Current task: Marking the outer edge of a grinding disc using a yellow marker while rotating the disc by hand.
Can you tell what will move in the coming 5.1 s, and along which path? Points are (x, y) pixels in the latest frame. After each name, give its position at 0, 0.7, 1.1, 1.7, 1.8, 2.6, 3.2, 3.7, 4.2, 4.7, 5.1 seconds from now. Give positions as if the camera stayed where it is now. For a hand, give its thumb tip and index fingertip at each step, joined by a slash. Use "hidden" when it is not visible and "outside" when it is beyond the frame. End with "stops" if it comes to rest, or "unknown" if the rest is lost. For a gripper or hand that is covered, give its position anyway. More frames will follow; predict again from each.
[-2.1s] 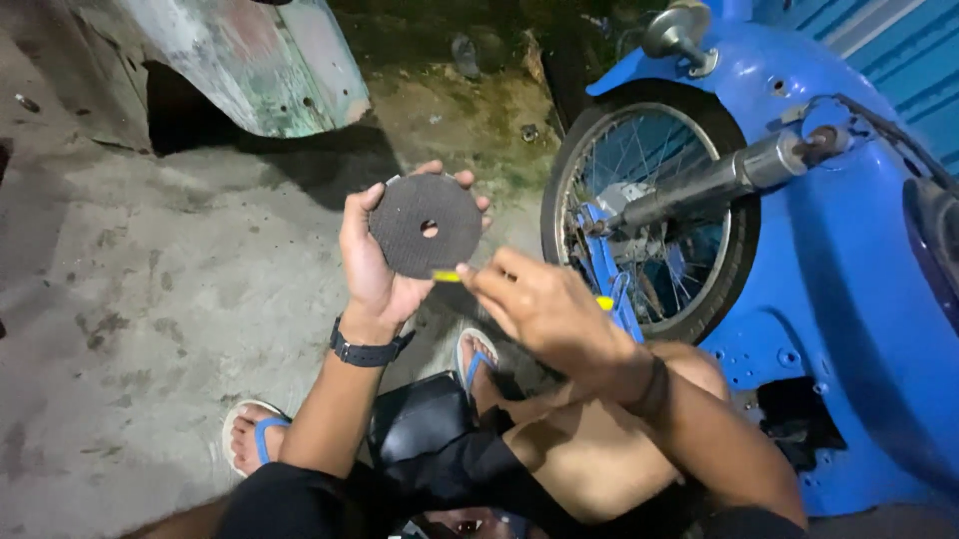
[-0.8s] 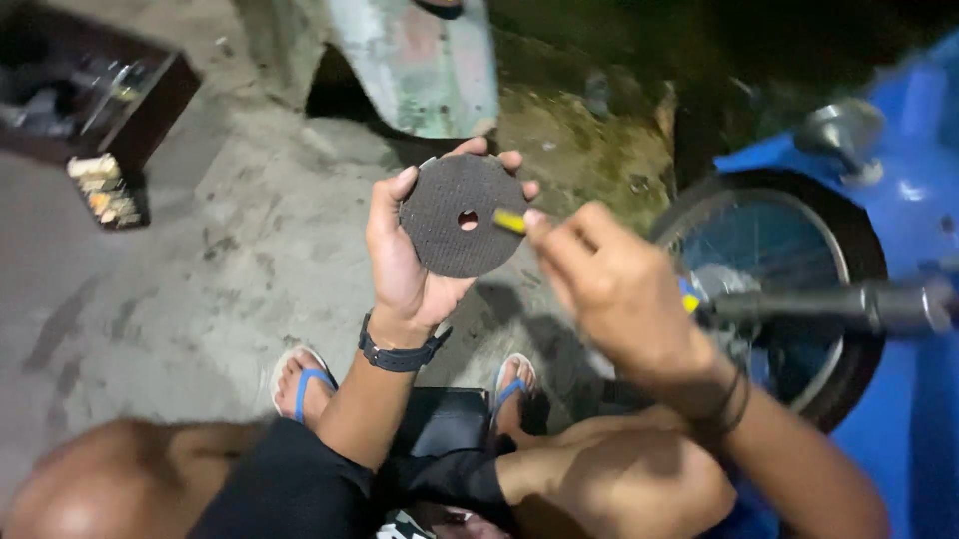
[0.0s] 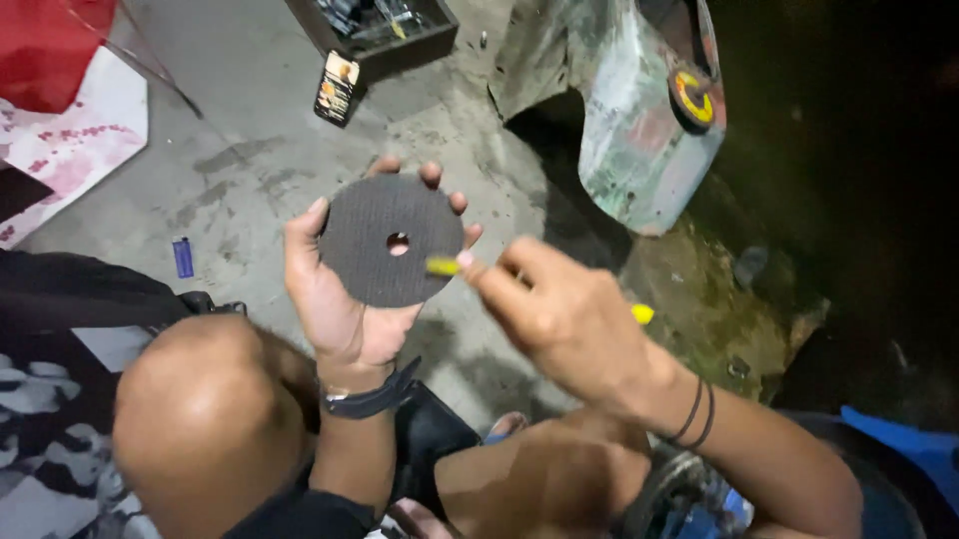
dark gray grinding disc: (393, 241) (394, 237) (450, 237) (487, 248) (489, 247) (477, 256) (481, 251) (484, 251) (486, 246) (479, 252) (489, 245)
yellow brush-like marker: (539, 289) (546, 281) (596, 282) (604, 321) (624, 302) (610, 316) (624, 295) (623, 299) (624, 296) (619, 305) (601, 327)
left hand: (322, 204)/(392, 157) (325, 209)/(390, 163) (390, 198)/(453, 164) (433, 204)/(495, 177) (437, 209)/(492, 179) (422, 219)/(472, 186) (419, 214)/(475, 183) (429, 212)/(477, 184) (431, 210)/(482, 178) (423, 213)/(473, 181) (437, 199)/(490, 174)
right hand: (490, 281)/(476, 263) (487, 292)/(470, 268) (541, 280)/(533, 258) (555, 310)/(549, 290) (563, 304)/(562, 292) (554, 328)/(539, 308) (561, 289)/(556, 270) (562, 305)/(556, 290) stops

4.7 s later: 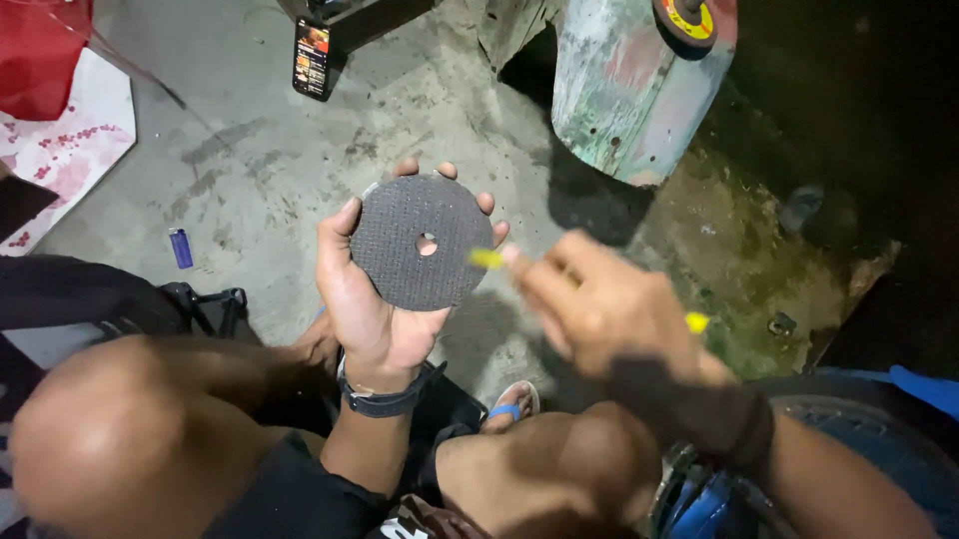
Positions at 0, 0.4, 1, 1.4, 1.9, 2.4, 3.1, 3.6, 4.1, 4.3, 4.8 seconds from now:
dark gray grinding disc: (423, 243) (433, 234) (549, 235) (624, 289) (607, 327) (610, 395) (596, 384) (592, 385) stops
yellow brush-like marker: (587, 290) (564, 318) (660, 352) (690, 440) (683, 456) outside (616, 513) (603, 520) (651, 519) (656, 512) (583, 493)
left hand: (353, 206)/(407, 164) (368, 188)/(425, 154) (509, 180)/(572, 166) (599, 221)/(667, 221) (584, 262)/(651, 266) (597, 331)/(662, 360) (589, 322)/(651, 347) (587, 322)/(647, 345) (579, 323)/(642, 347) (582, 322)/(638, 345) (592, 330)/(646, 353)
right hand: (519, 298)/(507, 282) (518, 292)/(510, 280) (609, 337)/(600, 298) (668, 386)/(668, 376) (642, 411)/(648, 398) (652, 482)/(649, 473) (583, 469)/(597, 442) (606, 463)/(604, 451) (618, 466)/(626, 458) (616, 447)/(609, 471) (560, 445)/(567, 445)

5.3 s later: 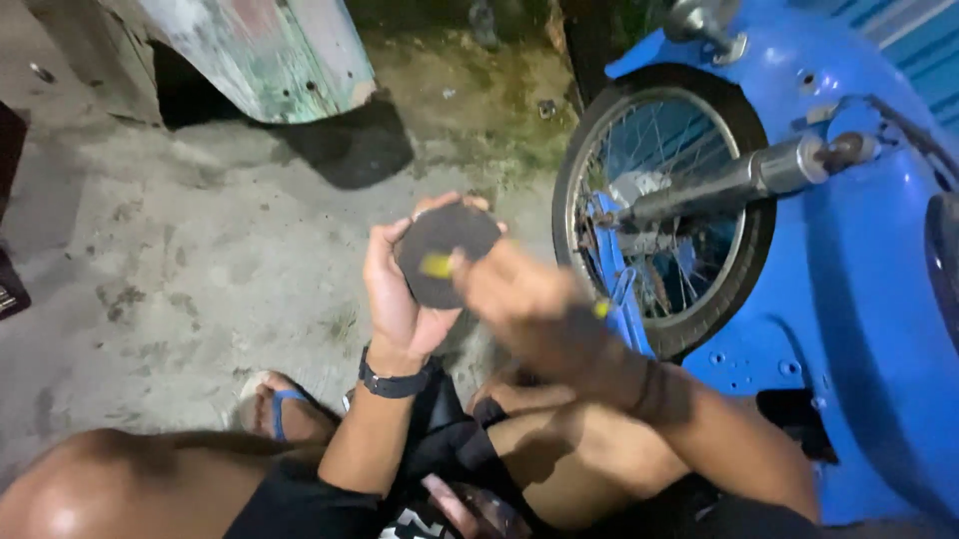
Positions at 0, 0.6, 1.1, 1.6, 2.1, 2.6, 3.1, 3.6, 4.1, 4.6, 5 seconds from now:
dark gray grinding disc: (448, 256) (465, 262) (470, 265) (466, 265) (464, 259) (462, 256) (437, 263) (435, 263) (453, 264) stops
yellow brush-like marker: (515, 287) (509, 297) (516, 291) (515, 289) (534, 275) (545, 253) (519, 268) (496, 302) (511, 296) (520, 287) (530, 276)
left hand: (401, 211)/(448, 187) (390, 209)/(478, 192) (389, 218)/(483, 203) (387, 223)/(478, 210) (377, 213)/(471, 198) (372, 218)/(463, 201) (340, 231)/(435, 209) (346, 219)/(438, 196) (367, 220)/(457, 203) (372, 224)/(454, 207) (379, 226)/(468, 212)
right hand: (465, 263)/(467, 271) (468, 277)/(461, 275) (482, 247)/(486, 264) (469, 263)/(478, 265) (484, 262)/(486, 261) (485, 257)/(489, 257) (460, 267)/(463, 266) (453, 284)/(451, 280) (467, 267)/(471, 265) (476, 267)/(469, 255) (472, 274)/(474, 274)

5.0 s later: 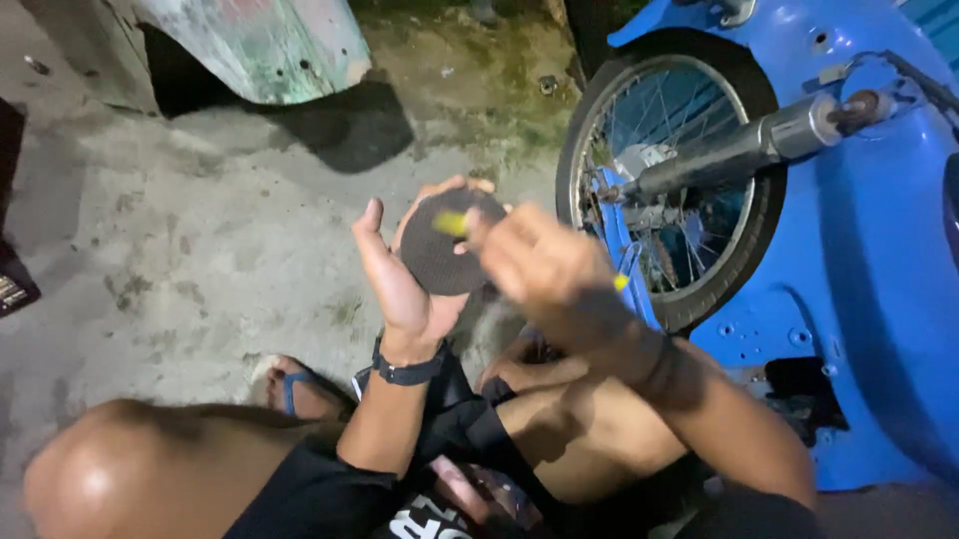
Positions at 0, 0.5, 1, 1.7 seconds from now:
dark gray grinding disc: (454, 241) (478, 222) (473, 216) (453, 214)
left hand: (373, 205)/(465, 188) (399, 171)/(488, 163) (395, 169)/(479, 159) (369, 159)/(451, 147)
right hand: (471, 252)/(473, 251) (491, 243)/(468, 232) (502, 232)/(484, 224) (493, 225)/(501, 230)

